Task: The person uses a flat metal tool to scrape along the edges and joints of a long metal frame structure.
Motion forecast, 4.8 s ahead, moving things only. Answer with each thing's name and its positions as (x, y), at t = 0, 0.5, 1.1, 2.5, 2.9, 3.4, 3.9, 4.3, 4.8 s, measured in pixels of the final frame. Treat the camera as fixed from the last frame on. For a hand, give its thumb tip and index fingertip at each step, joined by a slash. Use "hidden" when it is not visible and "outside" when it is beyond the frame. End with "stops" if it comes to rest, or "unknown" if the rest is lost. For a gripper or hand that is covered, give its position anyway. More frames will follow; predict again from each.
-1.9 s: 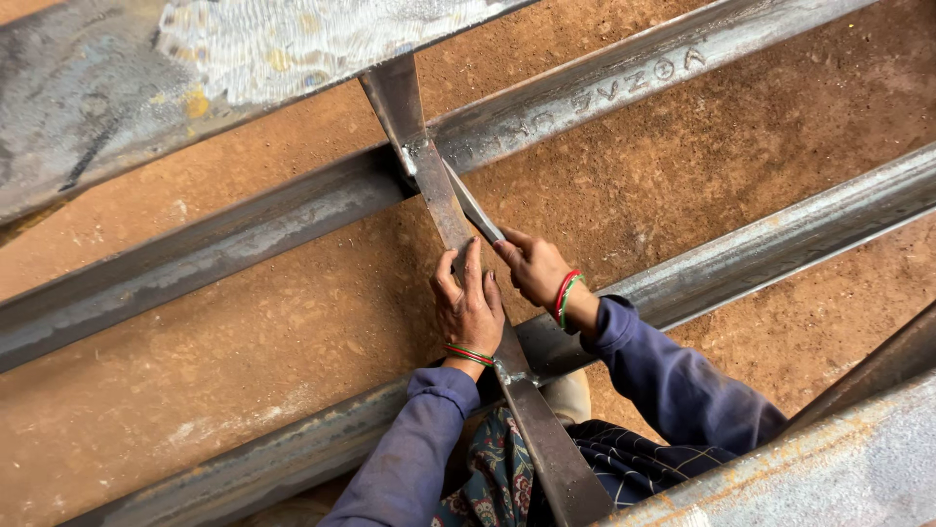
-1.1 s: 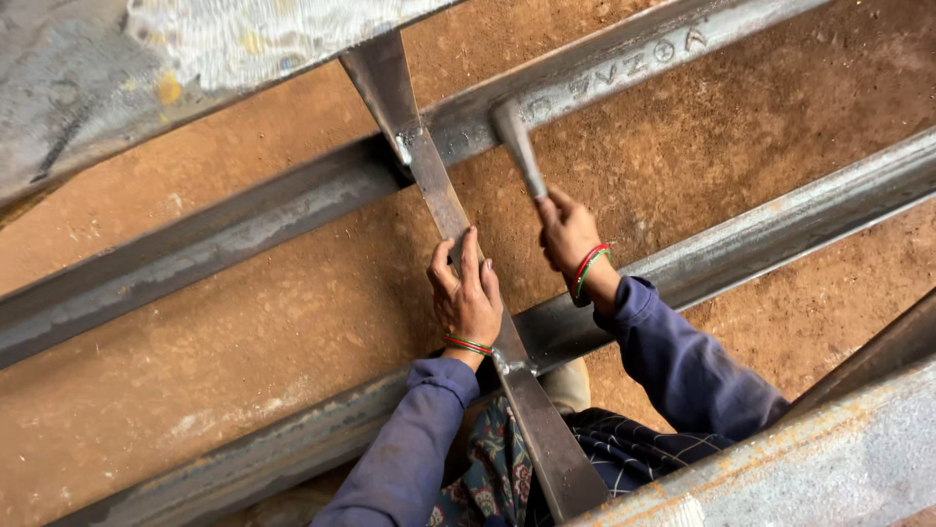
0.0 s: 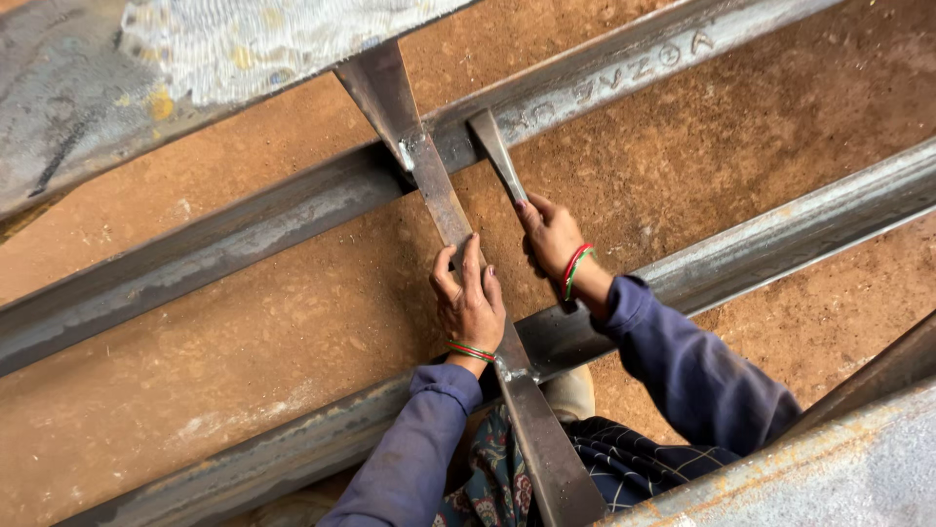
flat steel chisel: (524, 206) (519, 235) (482, 287) (445, 265) (454, 262) (457, 252) (460, 253) (460, 266) (455, 290)
left hand: (490, 271)/(473, 236) (489, 271)/(472, 236) (475, 278)/(493, 276) (462, 307)/(458, 293) (464, 294)/(454, 274) (461, 266)/(455, 251) (465, 271)/(457, 257) (465, 283)/(457, 266) (456, 297)/(447, 274)
right hand: (517, 204)/(510, 195) (513, 225)/(501, 231) (491, 320)/(486, 283) (473, 309)/(434, 249) (460, 280)/(437, 251) (457, 256)/(437, 232) (462, 261)/(448, 241) (461, 245)/(447, 214) (450, 282)/(439, 265)

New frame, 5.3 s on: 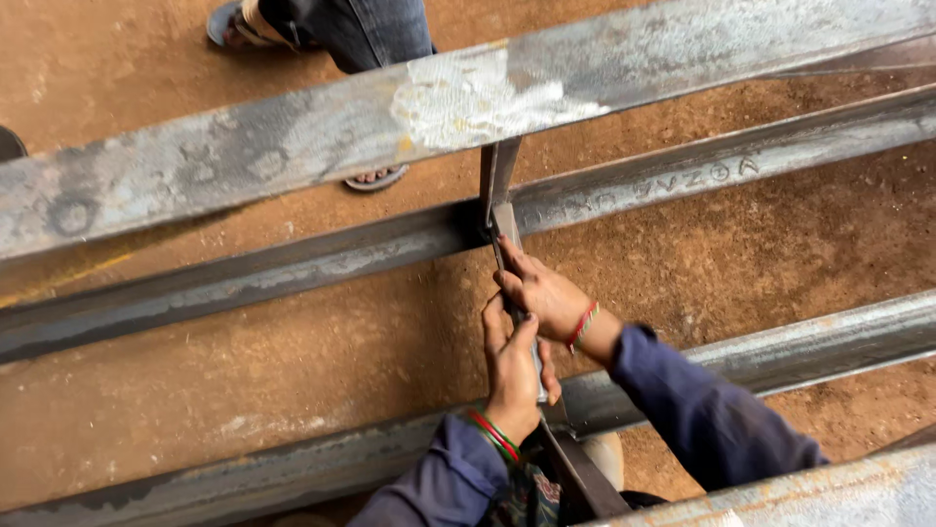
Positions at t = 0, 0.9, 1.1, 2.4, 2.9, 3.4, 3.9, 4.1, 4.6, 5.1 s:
flat steel chisel: (522, 303) (524, 302) (523, 302) (522, 288) (525, 297) (527, 307) (523, 306) (525, 299) (510, 328) (512, 281)
left hand: (535, 326)/(519, 300) (535, 294)/(519, 269) (539, 303)/(520, 276) (540, 290)/(514, 260) (536, 299)/(504, 267) (541, 293)/(520, 272) (541, 301)/(512, 269) (539, 303)/(511, 273) (520, 346)/(501, 327) (529, 364)/(500, 327)
right hand: (511, 292)/(507, 259) (508, 299)/(497, 273) (512, 294)/(501, 268) (503, 281)/(493, 258) (511, 280)/(500, 257) (501, 286)/(499, 266) (509, 290)/(498, 267) (502, 287)/(496, 260) (505, 324)/(495, 295) (503, 322)/(498, 303)

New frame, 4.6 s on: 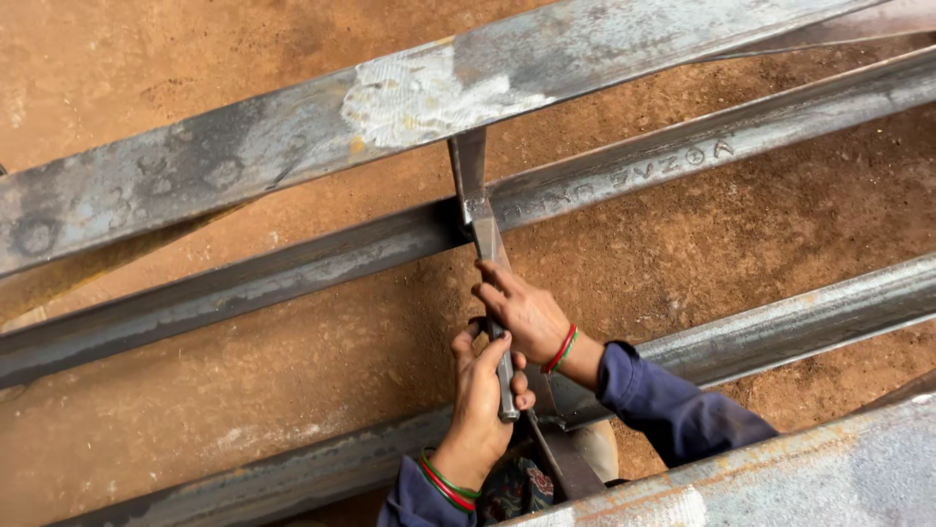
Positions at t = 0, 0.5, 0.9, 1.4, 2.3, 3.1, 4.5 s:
flat steel chisel: (496, 321) (492, 273) (489, 294) (489, 293) (498, 297) (488, 231) (515, 269)
left hand: (505, 337)/(488, 320) (512, 354)/(483, 319) (501, 333)/(483, 313) (503, 349)/(486, 327) (550, 306)/(528, 308) (507, 228)/(500, 232) (554, 309)/(534, 305)
right hand: (491, 317)/(480, 288) (486, 314)/(479, 295) (483, 326)/(473, 304) (486, 329)/(477, 310) (502, 326)/(511, 260) (515, 358)/(531, 355) (515, 359)/(527, 355)

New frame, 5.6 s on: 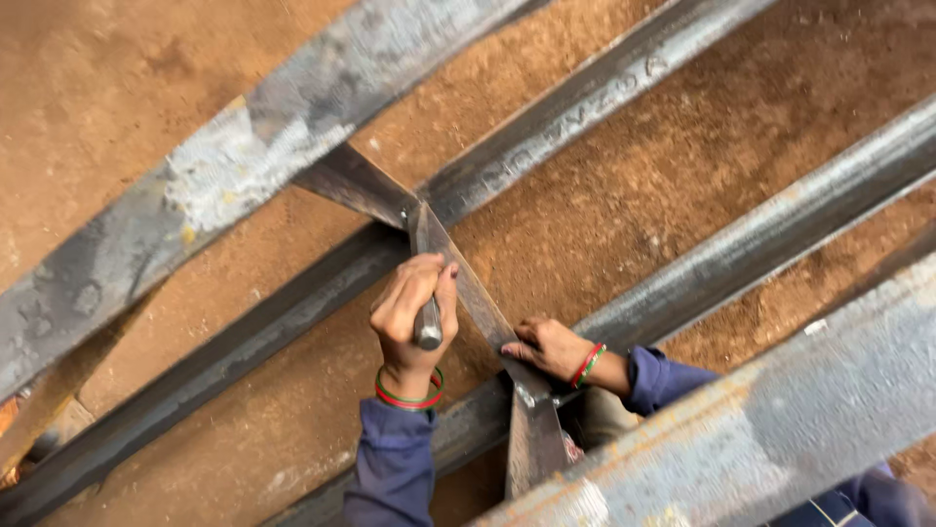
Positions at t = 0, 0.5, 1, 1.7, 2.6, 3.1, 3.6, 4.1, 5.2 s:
flat steel chisel: (426, 278) (436, 299) (411, 296) (406, 276) (457, 336) (451, 311) (456, 308) (455, 323) (457, 315)
left hand: (445, 266)/(439, 271) (474, 305)/(459, 317) (428, 292)/(426, 297) (410, 244)/(410, 253) (500, 368)/(487, 367) (501, 338)/(481, 347) (490, 328)/(477, 335) (482, 328)/(466, 340) (498, 338)/(481, 344)
right hand: (508, 360)/(524, 354) (509, 361)/(528, 358) (510, 366)/(524, 362) (510, 360)/(524, 357) (455, 350)/(436, 299) (439, 312)/(425, 283) (443, 310)/(440, 284) (452, 311)/(447, 305) (468, 306)/(428, 274)

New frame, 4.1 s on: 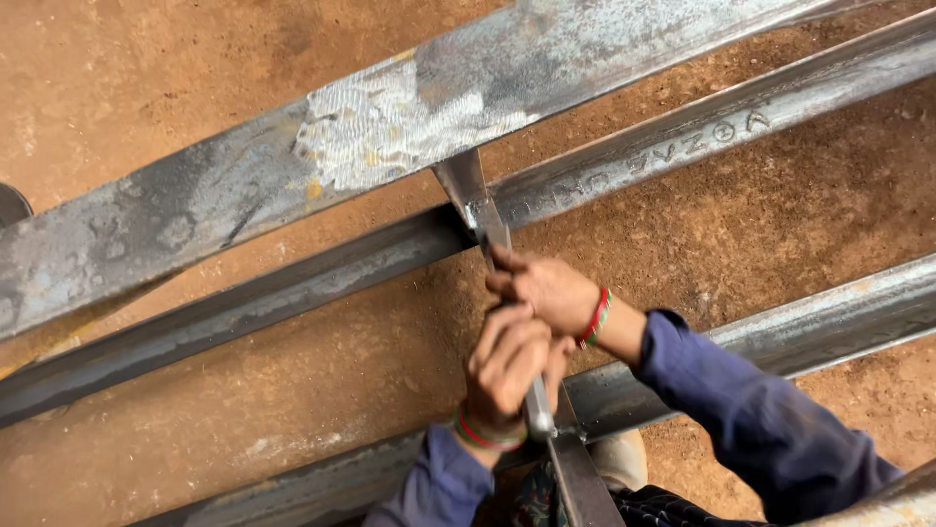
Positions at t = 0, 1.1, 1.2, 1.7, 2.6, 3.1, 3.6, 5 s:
flat steel chisel: (519, 325) (519, 317) (518, 315) (484, 297) hidden hidden (605, 234) (581, 252)
left hand: (564, 343)/(547, 352) (564, 353)/(547, 355) (567, 359)/(543, 360) (537, 358)/(513, 340) (449, 377)/(437, 373) (445, 378)/(439, 379) (471, 359)/(470, 363) (494, 374)/(493, 374)
right hand: (507, 309)/(502, 301) (524, 308)/(494, 266) (532, 310)/(495, 264) (517, 304)/(502, 265) (429, 336)/(419, 307) unknown

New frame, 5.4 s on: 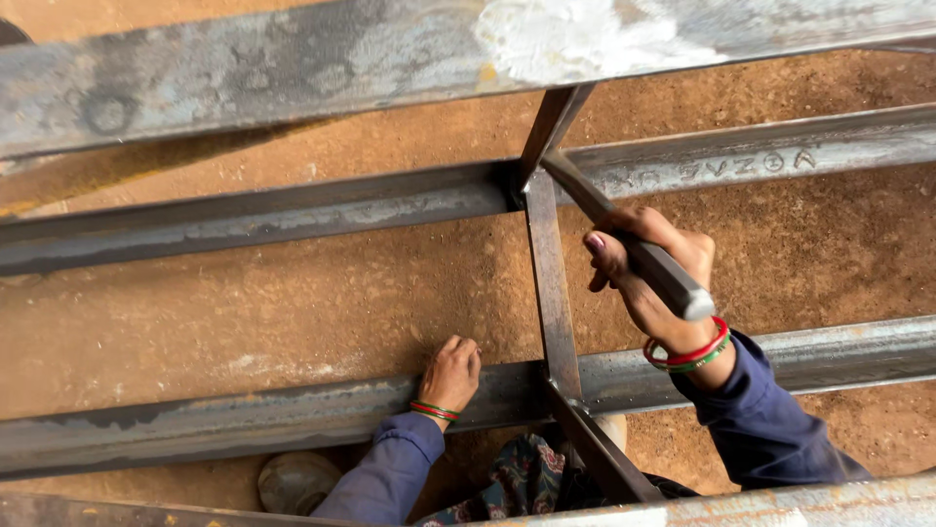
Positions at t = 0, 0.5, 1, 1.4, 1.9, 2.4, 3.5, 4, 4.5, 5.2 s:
flat steel chisel: (622, 230) (633, 234) (536, 280) (531, 295) (527, 315) (547, 291) (525, 283) (479, 260) (442, 282) (420, 410)
left hand: (474, 353)/(473, 353) (477, 352)/(474, 353) (498, 318)/(522, 323) (537, 311)/(547, 311) (536, 340)/(542, 318) (562, 319)/(539, 274) (534, 328)/(517, 281) (500, 305)/(467, 264) (434, 324)/(425, 276) (398, 448)/(413, 398)
right hand: (591, 240)/(595, 231) (603, 229)/(601, 220) (528, 320)/(519, 289) (548, 350)/(529, 295) (539, 341)/(562, 265) (562, 344)/(558, 282) (538, 340)/(570, 267) (539, 340)/(569, 266) (548, 352)/(570, 277) (576, 353)/(591, 288)

